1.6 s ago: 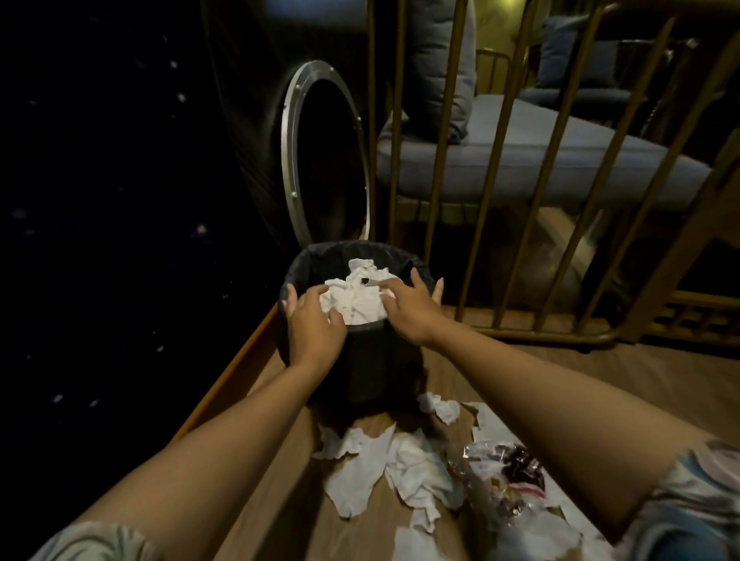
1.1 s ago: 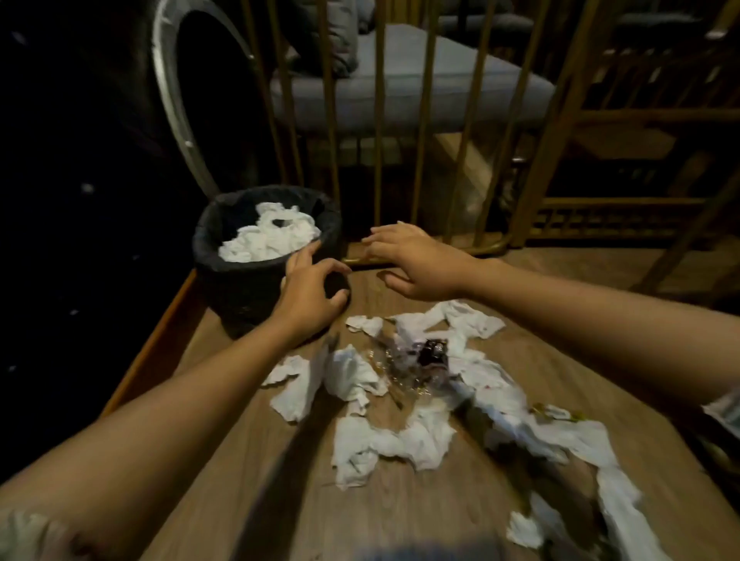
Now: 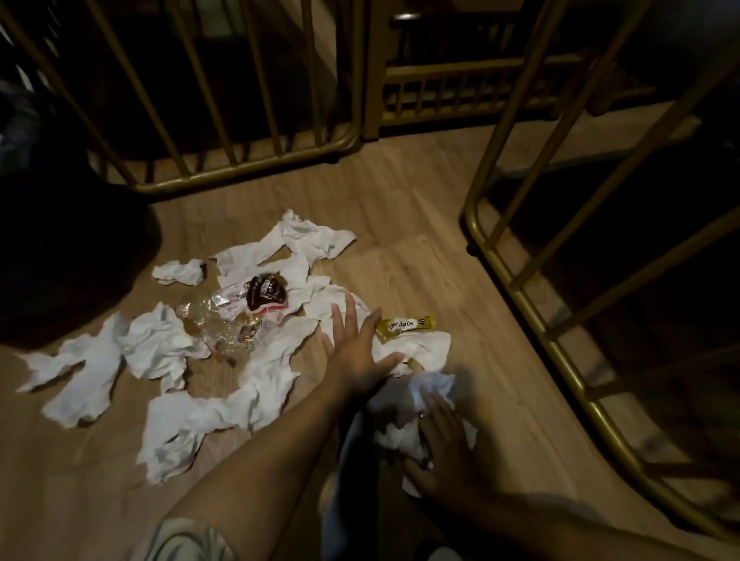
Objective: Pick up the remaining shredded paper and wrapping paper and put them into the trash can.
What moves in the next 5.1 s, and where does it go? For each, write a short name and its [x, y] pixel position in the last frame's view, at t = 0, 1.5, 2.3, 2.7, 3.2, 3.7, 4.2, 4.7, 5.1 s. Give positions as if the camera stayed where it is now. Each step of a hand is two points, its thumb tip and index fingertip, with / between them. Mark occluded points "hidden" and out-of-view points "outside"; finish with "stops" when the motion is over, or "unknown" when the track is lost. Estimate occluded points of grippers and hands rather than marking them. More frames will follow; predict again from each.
yellow candy wrapper: [405, 326] hidden hidden hidden hidden [139, 225] outside outside outside
folded white tissue scrap: [176, 433] [176, 433] [176, 433] [211, 413] [157, 356] outside outside hidden hidden
long white paper strip: [430, 399] [332, 416] [224, 481] [222, 436] [100, 329] outside outside hidden hidden
torn white paper strip: [414, 349] [342, 339] [276, 376] [301, 372] [274, 313] [41, 141] outside hidden hidden
left hand: [407, 353]/[381, 309] [351, 442]/[340, 414] [257, 465]/[247, 420] [246, 426]/[235, 409] [180, 357]/[153, 348] outside outside outside outside
right hand: [398, 452]/[411, 403] [332, 331]/[324, 311] [287, 391]/[291, 375] [317, 376]/[312, 371] [290, 306]/[273, 306] [58, 128]/[79, 169] outside outside outside

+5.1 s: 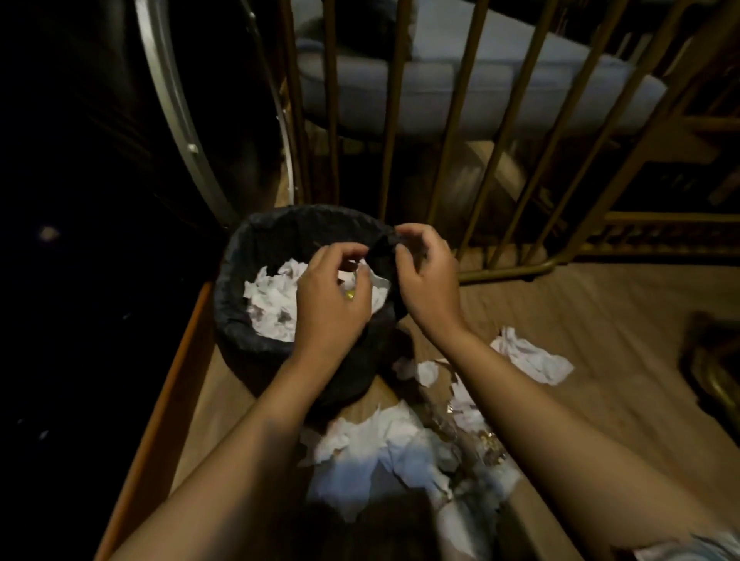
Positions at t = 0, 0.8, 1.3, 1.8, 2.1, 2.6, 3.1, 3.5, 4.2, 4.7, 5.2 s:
forked white paper scrap: [345, 463] [345, 463] [335, 463] [345, 476] [394, 425] [414, 393] [413, 383] [425, 333] [285, 271] hidden hidden
crumpled white tissue: [410, 449] [410, 449] [391, 459] [420, 462] [501, 444] [504, 449] [507, 455] [510, 353] [327, 220] hidden hidden
small white paper wad: [417, 370] [417, 370] [417, 370] [417, 370] [417, 370] [427, 377] [430, 374] [438, 327] hidden hidden hidden
wide white paper scrap: [474, 509] [474, 509] [474, 509] [474, 509] [474, 509] [474, 509] [498, 446] [491, 360] [322, 218] [320, 248] [327, 250]
left hand: [362, 264]/[363, 248] [391, 449]/[382, 414] [334, 484]/[342, 447] [359, 475]/[341, 490] [408, 425]/[411, 418] [422, 400]/[425, 394] [427, 385]/[433, 378] [461, 322]/[447, 330] [284, 291]/[282, 254] [313, 308]/[270, 242] [449, 253]/[458, 228]
right hand: [401, 244]/[396, 231] [405, 431]/[417, 405] [376, 499]/[380, 461] [413, 452]/[412, 447] [511, 426]/[493, 423] [446, 531]/[491, 498] [506, 439]/[504, 429] [519, 338]/[507, 334] [335, 244]/[339, 202] [325, 293]/[328, 220] [473, 229]/[468, 249]

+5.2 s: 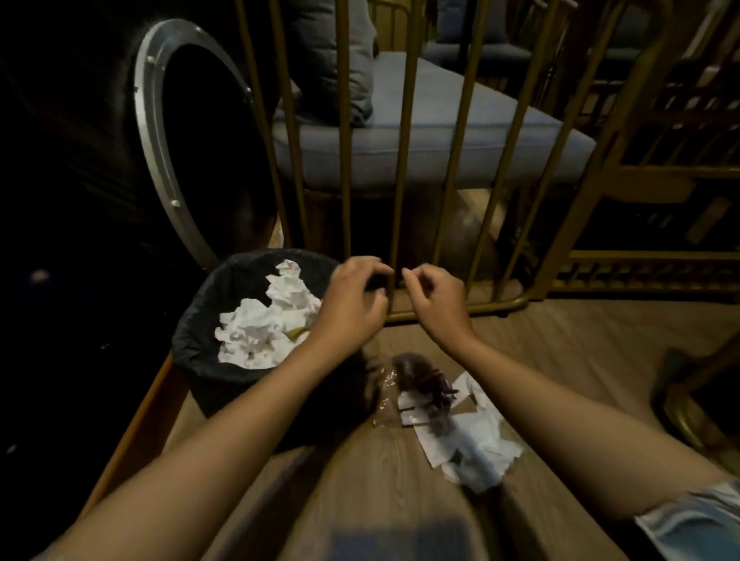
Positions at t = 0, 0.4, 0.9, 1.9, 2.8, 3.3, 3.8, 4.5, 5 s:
clear and brown plastic wrapper: [416, 391] [416, 391] [413, 411] [395, 393] [381, 417] hidden hidden [397, 424] [396, 337]
flat torn white paper: [445, 434] [445, 434] [445, 434] [494, 441] [480, 429] [498, 389] hidden hidden hidden
wrinkled white paper piece: [483, 453] [483, 453] [483, 453] [483, 453] [483, 453] [483, 453] [491, 388] [467, 405] [451, 332]
left hand: [380, 292]/[389, 270] [445, 369]/[431, 346] [439, 426]/[420, 381] [408, 370]/[413, 373] [386, 367]/[399, 390] [381, 379]/[391, 369] [390, 389]/[383, 402] [412, 376]/[413, 392] [363, 269]/[382, 280]
right hand: [407, 270]/[404, 288] [498, 346]/[500, 342] [437, 479]/[459, 428] [474, 426]/[489, 442] [478, 419]/[477, 422] [508, 378]/[505, 365] [469, 399]/[484, 394] [468, 399]/[464, 410] [438, 311]/[451, 329]

